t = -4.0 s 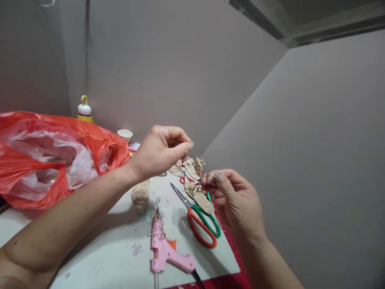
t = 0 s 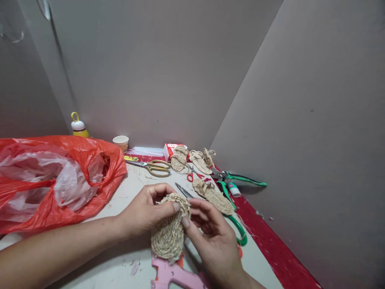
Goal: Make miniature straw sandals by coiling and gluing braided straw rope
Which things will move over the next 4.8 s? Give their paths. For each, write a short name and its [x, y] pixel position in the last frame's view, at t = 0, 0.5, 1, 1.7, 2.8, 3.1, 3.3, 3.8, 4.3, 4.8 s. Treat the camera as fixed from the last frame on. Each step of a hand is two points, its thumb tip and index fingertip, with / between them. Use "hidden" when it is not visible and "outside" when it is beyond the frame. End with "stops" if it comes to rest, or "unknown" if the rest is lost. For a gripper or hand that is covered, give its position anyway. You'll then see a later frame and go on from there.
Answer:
coiled straw sole: [170, 228] [168, 233] [173, 231] [173, 233] [175, 236] [177, 228] [173, 215] [179, 204] [175, 208] [181, 215]
left hand: [183, 206]/[179, 203] [182, 211]/[179, 212] [184, 207]/[180, 209] [186, 214]/[178, 208] [184, 214]/[179, 213] [182, 204]/[175, 203] [174, 187]/[166, 187] [189, 208]/[183, 194] [179, 194]/[185, 196] [187, 213]/[189, 210]
right hand: [185, 217]/[188, 203] [182, 220]/[184, 213] [192, 216]/[196, 204] [187, 220]/[187, 204] [186, 222]/[189, 211] [187, 225]/[198, 199] [176, 224]/[173, 204] [176, 222]/[176, 196] [185, 203]/[183, 221] [186, 209]/[184, 223]

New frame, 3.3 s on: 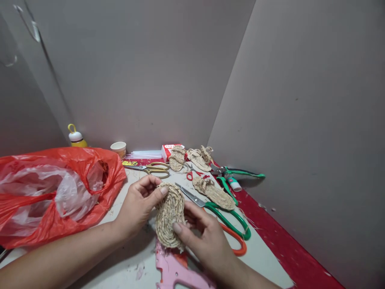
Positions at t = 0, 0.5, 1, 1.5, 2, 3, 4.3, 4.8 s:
coiled straw sole: [170, 216] [177, 205] [172, 209] [179, 215] [180, 217] [173, 201] [185, 191] [185, 202]
left hand: [169, 188]/[162, 189] [184, 207]/[180, 194] [175, 195]/[182, 196] [183, 213]/[186, 210] [186, 222]/[185, 188] [181, 204]/[185, 184] [172, 191]/[172, 194] [177, 203]/[172, 202]
right hand: [174, 224]/[171, 205] [175, 223]/[174, 196] [181, 202]/[182, 221] [183, 208]/[183, 223] [185, 205]/[184, 222] [180, 205]/[175, 214] [191, 197]/[191, 208] [188, 204]/[187, 196]

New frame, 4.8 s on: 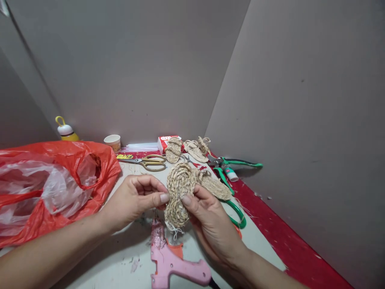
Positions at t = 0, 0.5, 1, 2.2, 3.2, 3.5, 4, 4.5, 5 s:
coiled straw sole: [179, 196] [183, 206] [184, 213] [186, 212] [183, 208] [182, 209] [182, 208] [188, 198] [181, 217]
left hand: [170, 197]/[166, 196] [174, 203]/[168, 204] [175, 211]/[166, 211] [179, 218]/[168, 220] [177, 210]/[166, 213] [176, 210]/[168, 216] [176, 211]/[168, 214] [157, 177]/[159, 178] [166, 197]/[162, 190]
right hand: [182, 197]/[182, 189] [179, 207]/[172, 201] [176, 217]/[166, 211] [183, 215]/[174, 222] [182, 214]/[184, 233] [180, 216]/[184, 238] [180, 214]/[175, 226] [188, 198]/[179, 205] [182, 211]/[176, 226]

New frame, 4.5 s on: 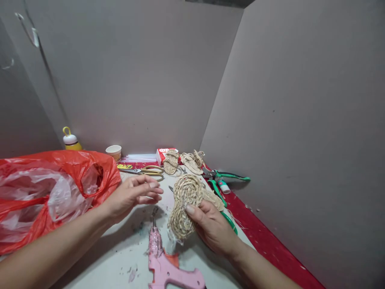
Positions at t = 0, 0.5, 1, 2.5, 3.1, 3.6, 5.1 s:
coiled straw sole: [185, 206] [178, 223] [168, 213] [178, 222] [180, 222] [179, 224] [180, 228]
left hand: [158, 186]/[160, 187] [167, 203]/[162, 198] [166, 200]/[156, 195] [170, 217]/[163, 223] [169, 210]/[161, 211] [168, 216]/[165, 214] [168, 222]/[166, 233]
right hand: [185, 206]/[177, 212] [179, 217]/[174, 232] [177, 211]/[179, 219] [173, 221]/[172, 227] [174, 218]/[172, 225] [175, 222]/[171, 226] [176, 226]/[172, 234]

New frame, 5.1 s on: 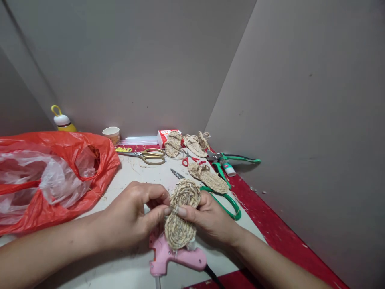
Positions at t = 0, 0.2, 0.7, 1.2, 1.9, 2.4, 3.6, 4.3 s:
coiled straw sole: [182, 214] [182, 210] [184, 207] [170, 184] [176, 194] [179, 200] [184, 211] [185, 208]
left hand: [169, 207]/[166, 219] [170, 206]/[166, 215] [179, 216]/[170, 205] [165, 185]/[156, 183] [169, 191]/[163, 187] [171, 193]/[165, 194] [178, 210]/[168, 200] [174, 210]/[170, 209]
right hand: [178, 211]/[173, 219] [176, 208]/[172, 217] [181, 202]/[172, 206] [200, 188]/[203, 181] [177, 192]/[175, 184] [178, 195]/[172, 189] [179, 196]/[177, 188] [177, 202]/[174, 200]

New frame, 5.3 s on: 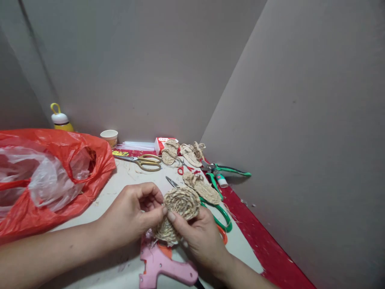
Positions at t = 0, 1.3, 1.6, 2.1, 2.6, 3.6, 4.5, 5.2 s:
coiled straw sole: [177, 214] [178, 205] [176, 206] [176, 202] [144, 185] [144, 187] [126, 176] [136, 176]
straw sandal with straps: [202, 188] [202, 188] [202, 188] [202, 188] [198, 183] [196, 200] hidden [160, 171]
left hand: [166, 211]/[162, 211] [167, 197]/[163, 190] [168, 203]/[161, 204] [162, 186]/[157, 186] [146, 168]/[153, 170] [142, 166]/[153, 175] [116, 146]/[142, 142] [130, 155]/[149, 149]
right hand: [166, 211]/[160, 209] [176, 203]/[167, 199] [175, 202]/[165, 196] [176, 198]/[167, 193] [187, 187]/[184, 182] [185, 203]/[172, 201] unknown

